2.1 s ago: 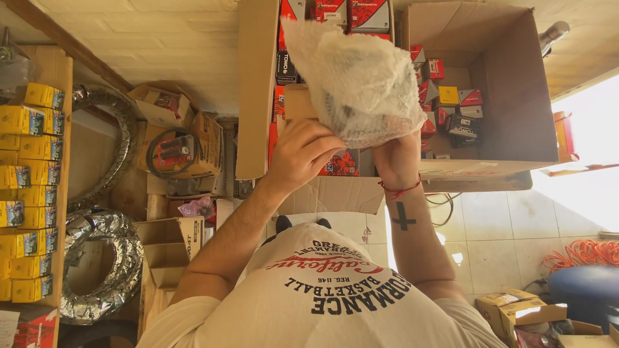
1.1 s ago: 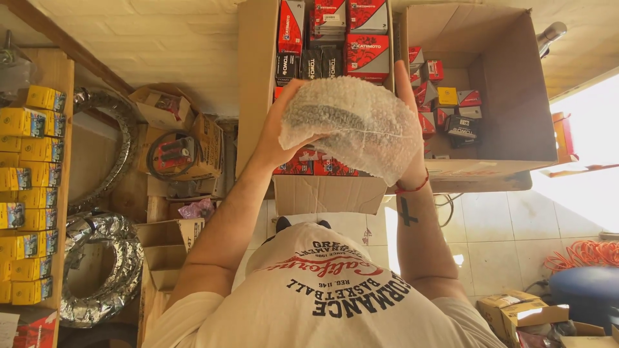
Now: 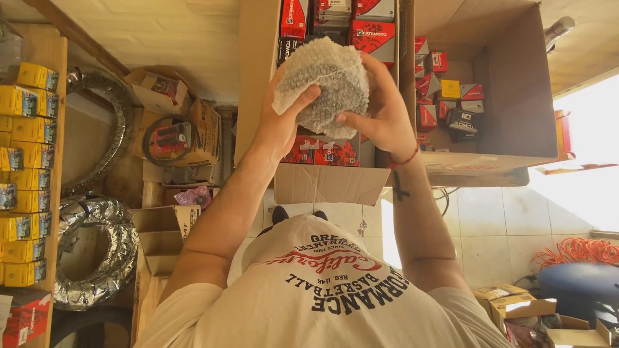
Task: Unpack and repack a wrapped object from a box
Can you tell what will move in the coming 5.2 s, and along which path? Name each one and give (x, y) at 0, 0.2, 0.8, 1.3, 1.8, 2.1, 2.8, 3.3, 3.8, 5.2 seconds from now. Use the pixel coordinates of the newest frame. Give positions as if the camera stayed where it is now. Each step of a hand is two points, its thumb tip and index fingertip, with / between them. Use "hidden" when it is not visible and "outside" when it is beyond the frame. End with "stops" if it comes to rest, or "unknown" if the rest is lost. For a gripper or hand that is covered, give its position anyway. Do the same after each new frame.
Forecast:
bubble-wrapped metal part: (325, 87) (334, 83) (319, 118) (309, 112) (310, 121) (320, 120) (320, 120) hidden hidden hidden
red and grey box with torn tape: (308, 131) (308, 131) (317, 99) (315, 96) (320, 102) (321, 104) (321, 113) (322, 117) (321, 119) (342, 99)
left hand: (317, 88)/(306, 58) (309, 112)/(319, 43) (281, 114)/(285, 113) (278, 114)/(280, 119) (283, 115)/(288, 113) (289, 106)/(286, 100) (285, 112)/(303, 102) (310, 132)/(311, 121) (312, 136)/(311, 129) (317, 134)/(306, 75)
right hand: (338, 116)/(355, 56) (346, 114)/(373, 66) (333, 135)/(316, 98) (326, 123)/(311, 92) (321, 133)/(305, 123) (357, 100)/(354, 87) (338, 125)/(346, 101) (341, 132)/(351, 102) (342, 132)/(349, 103) (343, 121)/(366, 113)

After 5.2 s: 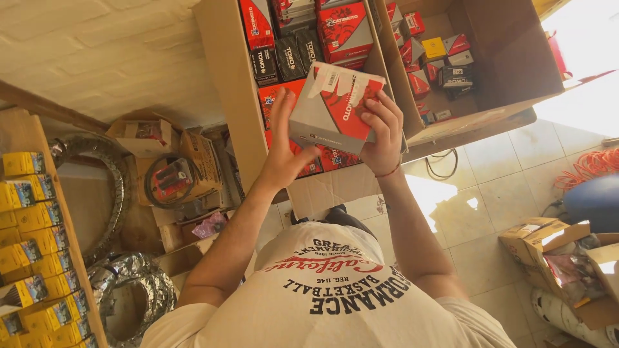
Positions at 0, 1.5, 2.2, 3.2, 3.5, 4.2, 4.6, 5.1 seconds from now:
red and grey box with torn tape: (336, 106) (331, 85) (346, 98) (353, 85) (351, 85) (351, 85) (351, 85) hidden
left hand: (321, 149)/(292, 93) (334, 62)/(307, 57) (339, 76)/(331, 79) (348, 68)/(329, 66) (276, 81)/(276, 68) (345, 340)/(341, 324) outside outside
right hand: (341, 125)/(364, 112) (399, 51)/(393, 40) (397, 88)/(396, 64) (397, 83)/(395, 64) (405, 83)/(402, 67) (330, 250)/(330, 260) (325, 253)/(323, 253) (275, 291)/(276, 294)

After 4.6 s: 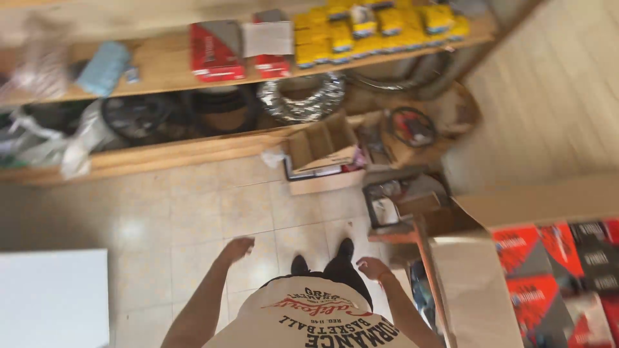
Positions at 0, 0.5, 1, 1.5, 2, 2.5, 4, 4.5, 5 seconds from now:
left hand: (252, 239)/(256, 245) (211, 212)/(216, 211) (177, 278)/(185, 279) (73, 268)/(88, 270) outside/(9, 183) outside outside outside outside
right hand: (358, 266)/(355, 264) (324, 212)/(318, 212) (220, 142)/(220, 144) (164, 171)/(169, 174) (109, 160)/(110, 165) outside outside outside outside

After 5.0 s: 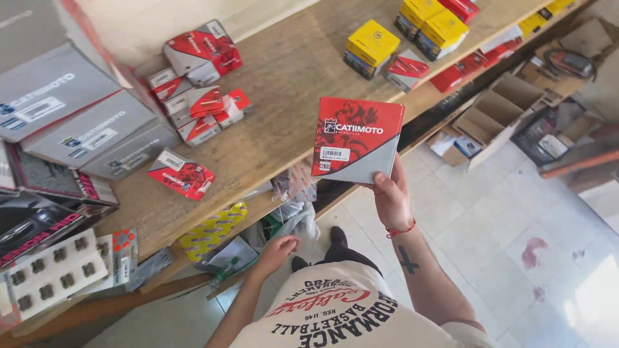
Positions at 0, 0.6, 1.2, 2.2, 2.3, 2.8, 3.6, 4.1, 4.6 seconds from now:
red and grey Catimoto box: (358, 141) (487, 120) (594, 110) outside outside outside outside outside outside
left hand: (294, 242)/(300, 239) (492, 203)/(464, 120) (564, 108)/(567, 90) outside outside outside outside outside outside
right hand: (378, 176)/(377, 146) (468, 165)/(526, 148) outside outside outside outside outside outside outside

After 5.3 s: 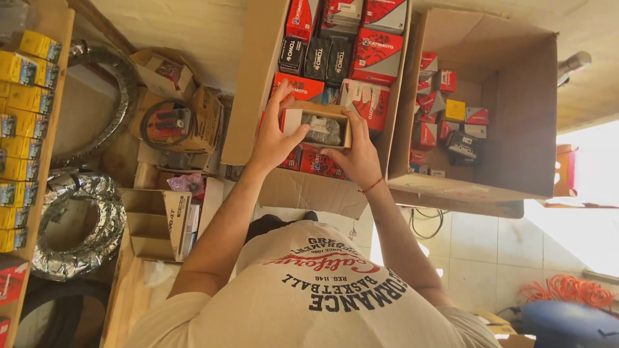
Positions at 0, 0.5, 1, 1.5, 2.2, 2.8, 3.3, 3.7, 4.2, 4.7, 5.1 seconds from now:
red and grey Catimoto box: (317, 126) (319, 123) (327, 121) (325, 120) (324, 109) (317, 129) (307, 112) (293, 88) stops
round metal clutch basket: (322, 130) (323, 128) (323, 128) (329, 130) (319, 127) (328, 85) (346, 77) (367, 100) (333, 101) (289, 100) (261, 97)
translucent plastic bag: (322, 130) (323, 128) (323, 128) (329, 130) (319, 127) (329, 81) (345, 81) (367, 100) (334, 97) (296, 96) (265, 92)
left hand: (309, 123)/(286, 79) (280, 120)/(292, 101) (311, 127)/(318, 122) (310, 136)/(323, 117) (297, 135)/(308, 113) (284, 106)/(294, 80) (308, 112)/(318, 102) (327, 121)/(341, 126) (312, 116)/(301, 73) (273, 91)/(261, 71) (252, 87)/(250, 69)
right hand: (316, 150)/(342, 109) (319, 149)/(346, 109) (318, 150)/(346, 109) (314, 151)/(346, 106) (314, 150)/(345, 106) (309, 150)/(356, 104) (405, 134)/(411, 95) (373, 113)/(384, 83) (338, 126)/(374, 72) (344, 105)/(348, 98) (325, 139)/(324, 136)

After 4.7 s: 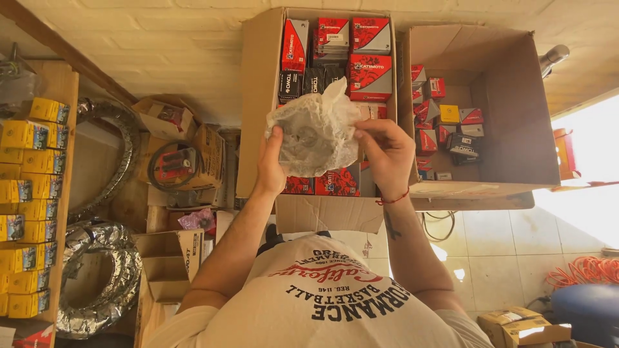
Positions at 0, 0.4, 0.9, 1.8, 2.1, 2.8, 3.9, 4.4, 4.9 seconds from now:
round metal clutch basket: (309, 135) (291, 135) (296, 135) (316, 143) (316, 144) (332, 131) (347, 152) (384, 117) (393, 111)
translucent plastic bag: (315, 130) (299, 130) (307, 136) (321, 144) (319, 146) (317, 122) (269, 154) (286, 124) (323, 163)
left hand: (287, 126)/(270, 109) (269, 126)/(261, 108) (263, 122)/(269, 94) (288, 118)/(294, 111) (281, 107)/(284, 104) (294, 153)/(264, 115) (181, 175)/(184, 159) (246, 90)/(245, 96) (327, 160)/(314, 156)
right hand: (355, 129)/(357, 123) (344, 164)/(343, 162) (320, 154)/(327, 128) (331, 155)/(338, 127) (333, 155)/(338, 131) (350, 143)/(352, 124) (360, 137)/(355, 121) (409, 122)/(404, 119) (416, 125)/(414, 120)

